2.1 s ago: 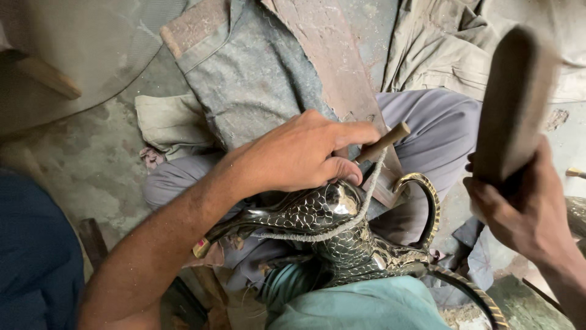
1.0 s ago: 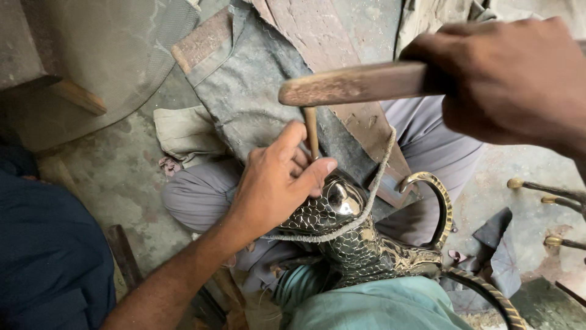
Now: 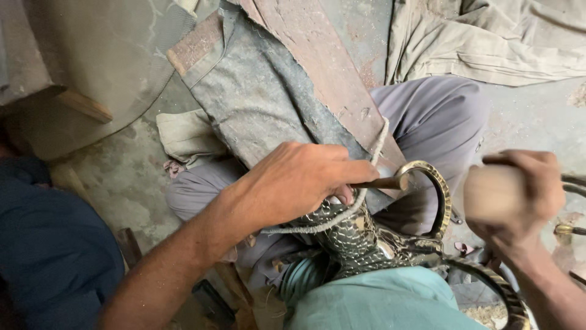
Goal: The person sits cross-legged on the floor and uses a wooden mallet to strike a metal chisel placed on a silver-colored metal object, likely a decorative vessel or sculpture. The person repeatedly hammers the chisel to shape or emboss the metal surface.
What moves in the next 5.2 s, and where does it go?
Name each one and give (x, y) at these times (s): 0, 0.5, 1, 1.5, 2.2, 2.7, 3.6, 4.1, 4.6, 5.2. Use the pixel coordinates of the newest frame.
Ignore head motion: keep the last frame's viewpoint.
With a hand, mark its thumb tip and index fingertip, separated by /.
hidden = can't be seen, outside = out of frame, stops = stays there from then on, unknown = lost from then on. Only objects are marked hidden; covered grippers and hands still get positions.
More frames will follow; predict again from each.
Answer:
wooden mallet: (494, 192) (535, 137) (464, 95) (426, 83) (383, 160) (364, 133) (490, 182) (398, 150) (448, 189) (550, 267)
small chisel: (377, 183) (254, 173) (298, 155) (343, 166) (301, 193) (302, 186) (376, 188) (321, 191) (294, 215) (282, 198)
left hand: (341, 180)/(374, 176) (289, 188)/(268, 164) (323, 167)/(303, 154) (349, 188)/(336, 157) (325, 197)/(308, 198) (328, 192)/(310, 186) (358, 201)/(376, 179) (342, 202)/(322, 191) (319, 210)/(299, 203) (300, 210)/(285, 204)
right hand: (459, 171)/(497, 150) (491, 188)/(519, 165) (498, 137)/(517, 96) (493, 109)/(466, 75) (433, 144)/(421, 118) (446, 119)/(417, 84) (494, 194)/(513, 170) (479, 149)/(455, 111) (518, 199)/(515, 162) (521, 322)/(505, 262)

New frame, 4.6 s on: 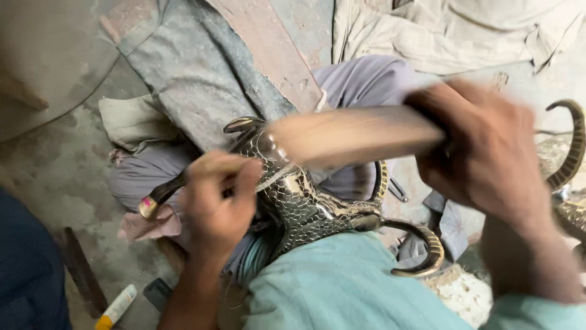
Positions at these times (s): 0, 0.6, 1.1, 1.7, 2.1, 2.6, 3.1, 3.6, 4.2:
wooden mallet: (366, 135) (461, 209) (281, 278) outside (311, 186) (358, 120) (218, 239) (207, 234) (300, 132)
small chisel: (227, 167) (228, 169) (123, 113) (125, 130) (121, 165) (159, 194) hidden hidden hidden
engraved metal ibex figurine: (295, 200) (287, 191) (223, 196) (198, 214) (188, 189) stops
left hand: (252, 161)/(232, 154) (246, 180)/(231, 176) (155, 125)/(147, 121) (148, 140)/(140, 139) (153, 166)/(142, 155) (193, 176)/(161, 181) (198, 174)/(179, 177) (203, 175)/(189, 171) (227, 173)/(210, 156)
right hand: (421, 137)/(414, 102) (443, 262)/(429, 211) (310, 317)/(289, 285) (286, 329)/(251, 315) (326, 235)/(318, 197) (343, 173)/(357, 146) (274, 173)/(268, 131) (277, 131)/(247, 97) (341, 129)/(337, 99)

